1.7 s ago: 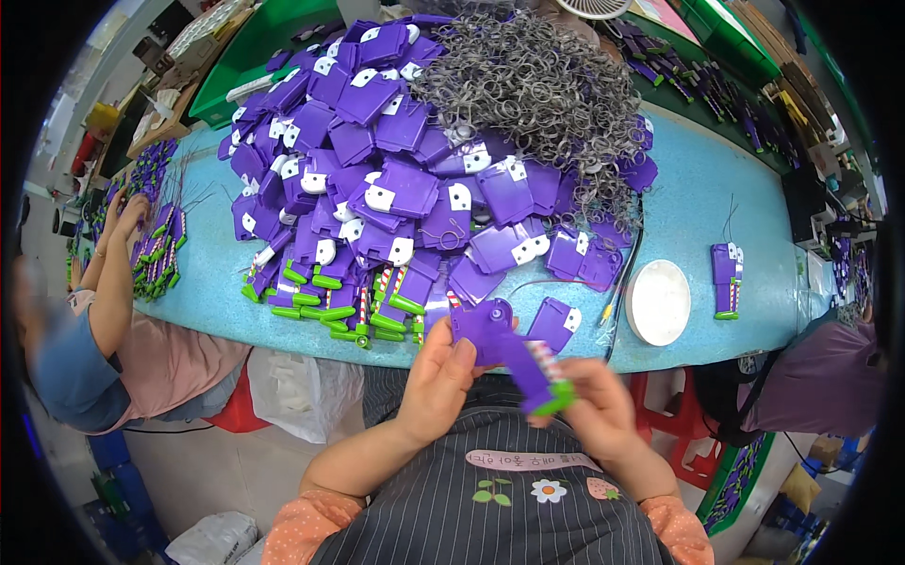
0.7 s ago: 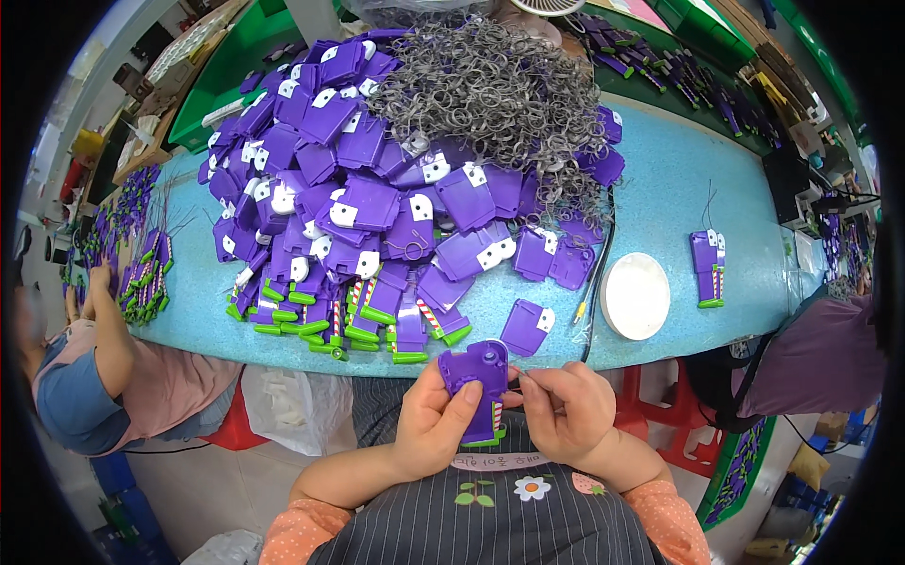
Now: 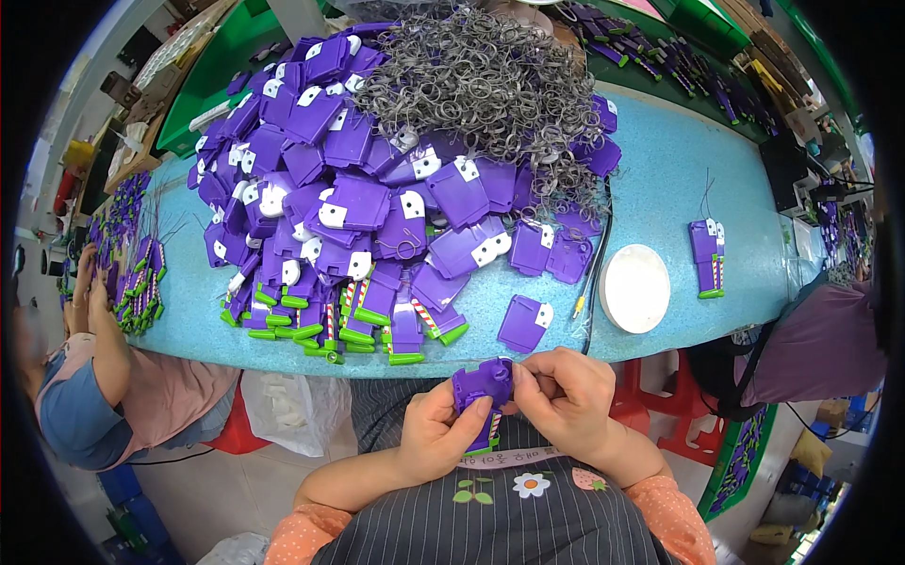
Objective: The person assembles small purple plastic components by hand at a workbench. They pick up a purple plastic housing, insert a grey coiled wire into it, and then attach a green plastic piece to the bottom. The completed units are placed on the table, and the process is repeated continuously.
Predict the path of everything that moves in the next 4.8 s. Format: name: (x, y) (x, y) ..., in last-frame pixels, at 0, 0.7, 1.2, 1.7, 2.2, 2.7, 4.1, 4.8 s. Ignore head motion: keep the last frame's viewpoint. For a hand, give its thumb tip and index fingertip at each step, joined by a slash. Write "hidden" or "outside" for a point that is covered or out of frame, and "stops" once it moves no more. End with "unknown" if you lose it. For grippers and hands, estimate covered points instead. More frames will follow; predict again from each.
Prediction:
purple housing half: (484, 383) (525, 431) (476, 384) (383, 374) (424, 389) (502, 381) (487, 399) (507, 396)
purple cover with white corner: (525, 323) (525, 323) (525, 323) (525, 323) (525, 323) (525, 323) (558, 378) (510, 397)
purple striped leg piece with green foot: (482, 434) hidden hidden (416, 412) (440, 434) (513, 432) (482, 456) (494, 457)
grey coiled wire spring: hidden hidden hidden hidden (576, 291) (658, 306) (500, 386) hidden
left hand: (484, 405)/(499, 386) (508, 447)/(524, 421) (471, 397)/(467, 369) (389, 392)/(393, 356) (428, 409)/(437, 374) (503, 402)/(516, 369) (487, 434)/(499, 390) (502, 421)/(508, 396)
right hand: (518, 370)/(526, 371) (525, 338)/(531, 327) (490, 379)/(473, 358) (445, 347)/(430, 319) (575, 299)/(584, 288) (673, 319)/(681, 319) (562, 376)/(565, 361) (522, 396)/(530, 360)

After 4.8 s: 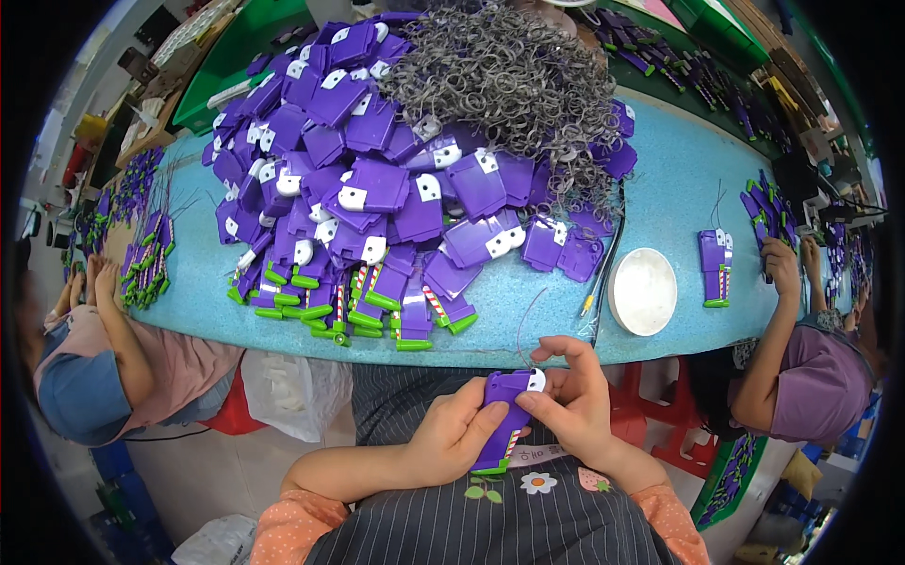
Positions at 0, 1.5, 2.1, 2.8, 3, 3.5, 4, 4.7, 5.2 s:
purple housing half: (511, 390) (547, 388) (720, 252) hidden hidden hidden hidden hidden hidden
purple cover with white corner: (515, 390) (555, 381) (723, 250) stops
purple striped leg piece with green foot: (495, 449) hidden (730, 280) (719, 286) stops
purple housing half: hidden hidden (517, 311) (506, 352) (439, 342) (438, 325) (502, 392) (481, 355) (494, 373)
purple cover with white corner: (477, 242) (477, 242) (514, 304) (515, 352) (523, 321) (521, 311) stops
purple striped leg piece with green foot: (450, 307) (450, 307) (450, 307) (450, 307) (450, 307) (558, 318) (475, 444) (493, 409) (483, 417)
left hand: (504, 415)/(511, 389) (546, 402)/(545, 365) (489, 321)/(502, 290) (483, 367)/(497, 320) (417, 342)/(422, 321) (425, 327)/(439, 303) (494, 395)/(508, 382) (478, 378)/(490, 346) (491, 389)/(496, 363)
right hand: (525, 390)/(536, 354) (555, 396)/(562, 378) (706, 264)/(736, 250) (504, 386)/(531, 322) (515, 360)/(538, 296) (586, 352)/(574, 339) (557, 310)/(526, 303) (522, 352)/(530, 341) (510, 338)/(516, 331)

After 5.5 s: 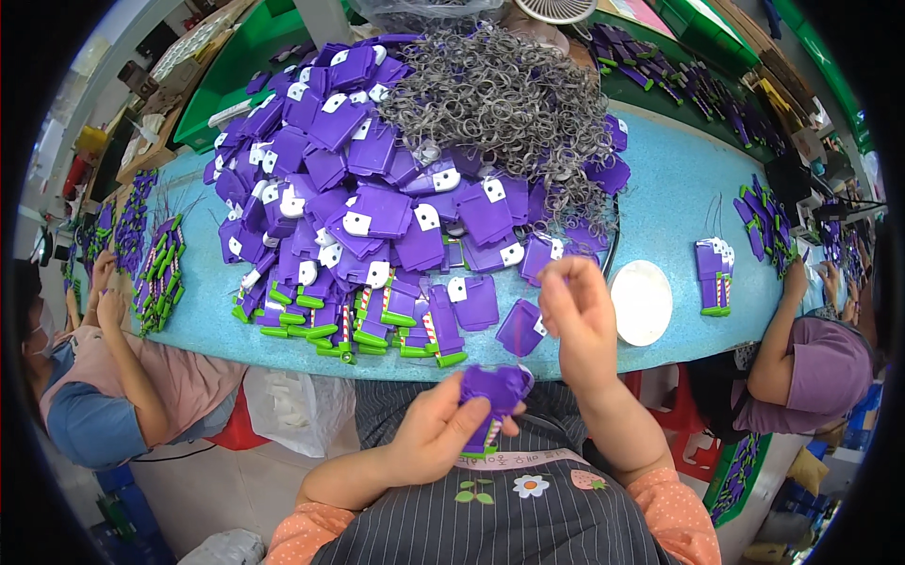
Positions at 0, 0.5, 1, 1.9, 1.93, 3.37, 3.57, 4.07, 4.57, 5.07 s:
purple housing half: (495, 387) (478, 368) (478, 372) (470, 381) (471, 381) (484, 403) (483, 404) (505, 408) (517, 408) (514, 407)
purple cover with white corner: (522, 328) (522, 328) (522, 328) (522, 328) (522, 328) (522, 328) (548, 332) (509, 406) (522, 405) (518, 400)
purple striped leg piece with green foot: (481, 435) (497, 430) (490, 420) (483, 435) (483, 435) (493, 455) (484, 462) (496, 458) (508, 457) (516, 429)
grey coiled wire spring: hidden hidden hidden (625, 277) (638, 281) (498, 392) (496, 390) hidden hidden hidden
left hand: (487, 401)/(504, 386) (482, 397)/(487, 358) (483, 399)/(485, 358) (471, 405)/(487, 375) (470, 404)/(486, 374) (483, 428)/(500, 393) (484, 432)/(495, 395) (505, 446)/(517, 400) (506, 425)/(519, 407) (515, 417)/(517, 396)
right hand: (544, 287)/(538, 286) (500, 383)/(491, 359) (508, 375)/(504, 348) (614, 279)/(628, 283) (640, 288)/(651, 293) (528, 341)/(551, 316) (544, 349)/(560, 331) (521, 407)/(513, 383) (536, 409)/(535, 384) (527, 421)/(541, 390)

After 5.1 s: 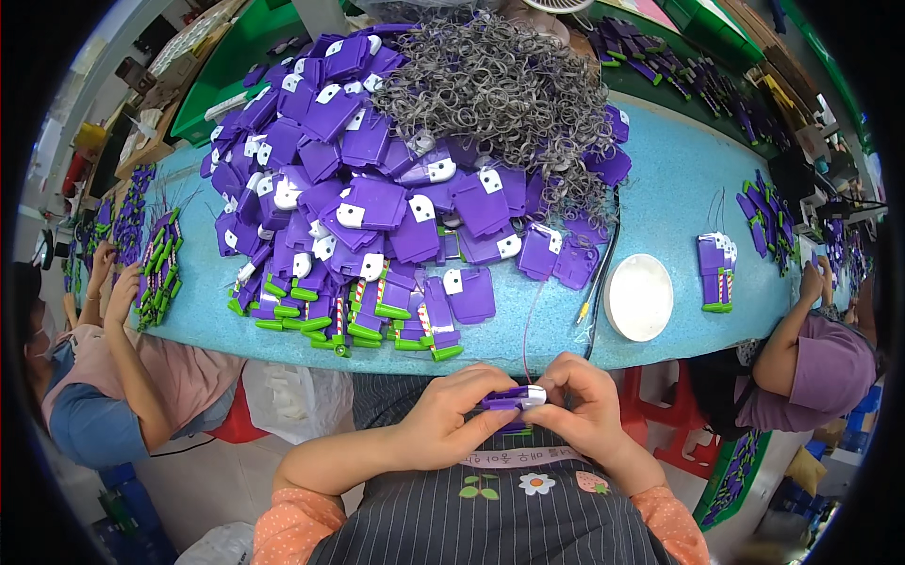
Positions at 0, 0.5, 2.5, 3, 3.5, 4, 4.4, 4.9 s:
purple housing half: (511, 403) (493, 373) hidden hidden hidden hidden hidden hidden
purple cover with white corner: (515, 395) (496, 369) (700, 247) stops
purple striped leg piece with green foot: (511, 425) (521, 402) (709, 285) stops
purple housing half: hidden hidden (426, 349) (472, 378) (472, 361) (501, 377) (505, 384) (517, 406)
purple striped leg piece with green foot: (440, 323) (440, 323) (478, 330) (461, 433) (483, 415) (508, 420) (509, 432) (509, 451)
left hand: (511, 412)/(513, 391) (504, 390)/(507, 373) (412, 348)/(428, 333) (463, 377)/(483, 363) (465, 369)/(487, 350) (501, 398)/(510, 371) (506, 405)/(510, 375) (511, 424)/(526, 396)
right hand: (523, 417)/(539, 386) (528, 412)/(528, 408) (503, 364)/(504, 331) (543, 387)/(524, 356) (537, 360)/(534, 344) (536, 378)/(544, 379) (540, 372)/(546, 372) (581, 298)/(584, 287)

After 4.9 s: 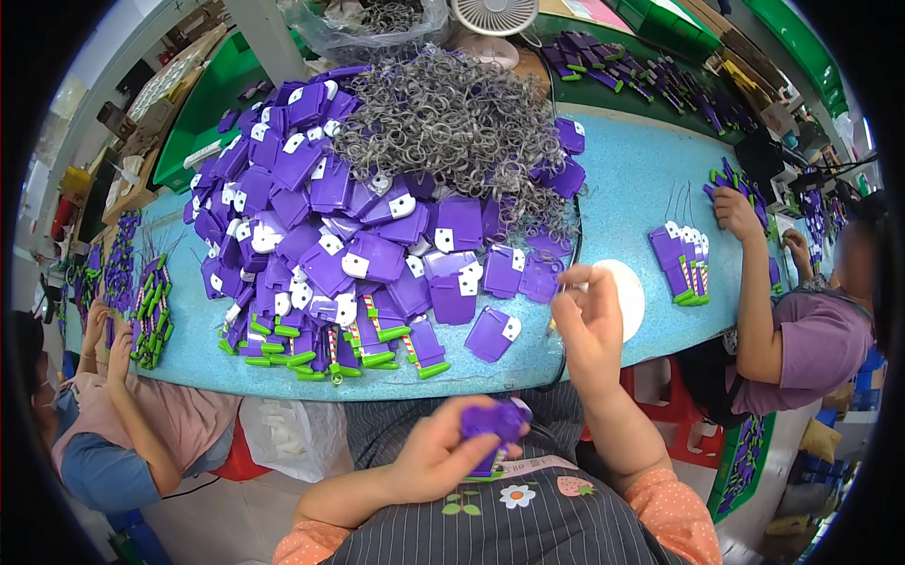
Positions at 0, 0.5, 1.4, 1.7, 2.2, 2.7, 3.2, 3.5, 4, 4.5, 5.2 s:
purple housing half: (493, 420) (481, 389) (452, 365) (489, 375) (494, 386) (521, 390) (520, 428) (463, 426) (482, 418) (495, 412) (487, 421)
purple cover with white corner: (492, 335) (492, 335) (492, 335) (492, 335) (492, 335) (492, 335) (492, 335) (492, 335) (495, 417) (498, 409) (489, 414)
purple striped leg piece with green foot: (484, 460) (482, 443) (480, 408) (508, 421) (508, 426) (519, 439) (486, 454) (467, 462) (477, 467) (481, 461) (491, 441)
grey coiled wire spring: hidden hidden hidden (533, 382) (634, 327) (558, 386) (539, 424) (476, 420) hidden hidden hidden
left hand: (489, 437)/(501, 409) (485, 408)/(483, 379) (455, 385)/(458, 344) (490, 393)/(502, 362) (491, 405)/(503, 377) (515, 417)/(529, 381) (505, 447)/(523, 422) (463, 452)/(477, 417) (481, 450)/(491, 403) (488, 432)/(497, 409) (488, 434)/(495, 415)
right hand: (545, 311)/(548, 301) (505, 393)/(495, 371) (548, 325)/(554, 307) (544, 396)/(546, 385) (648, 337)/(650, 335) (574, 393)/(570, 388) (556, 418)/(563, 409) (497, 357)/(514, 335) (509, 417)/(499, 390) (508, 407)/(506, 370) (500, 428)/(513, 412)

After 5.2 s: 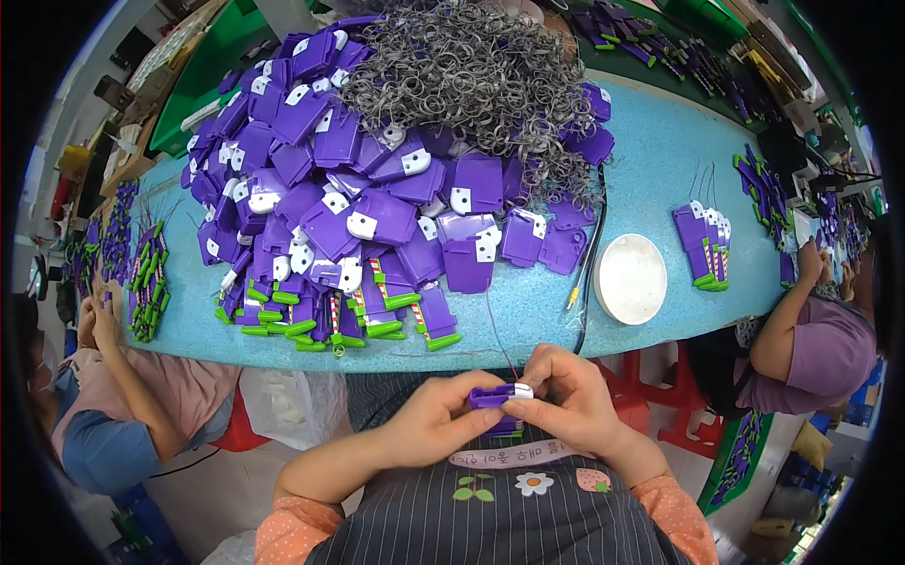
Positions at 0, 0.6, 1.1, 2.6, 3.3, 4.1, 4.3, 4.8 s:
purple housing half: (498, 400) (481, 369) (560, 372) hidden hidden hidden hidden hidden
purple cover with white corner: (501, 393) (483, 365) (567, 366) (693, 227) stops
purple striped leg piece with green foot: (503, 425) (509, 397) hidden (702, 267) stops
purple housing half: hidden hidden hidden (419, 370) (456, 366) (467, 369) (475, 375) (471, 376)
purple striped leg piece with green foot: (436, 319) (436, 319) (436, 319) (436, 319) (461, 418) (478, 419) stops
left hand: (498, 414)/(506, 393) (482, 380)/(489, 363) (524, 388)/(508, 337) (406, 373)/(417, 358) (450, 378)/(471, 357) (468, 392)/(479, 356) (477, 396)/(482, 364) (471, 396)/(478, 365)
right hand: (512, 408)/(527, 391) (514, 410)/(515, 402) (577, 383)/(585, 357) (467, 363)/(456, 297) (534, 406)/(505, 385) (506, 362)/(508, 348) (516, 364)/(518, 358) (506, 364)/(513, 365)

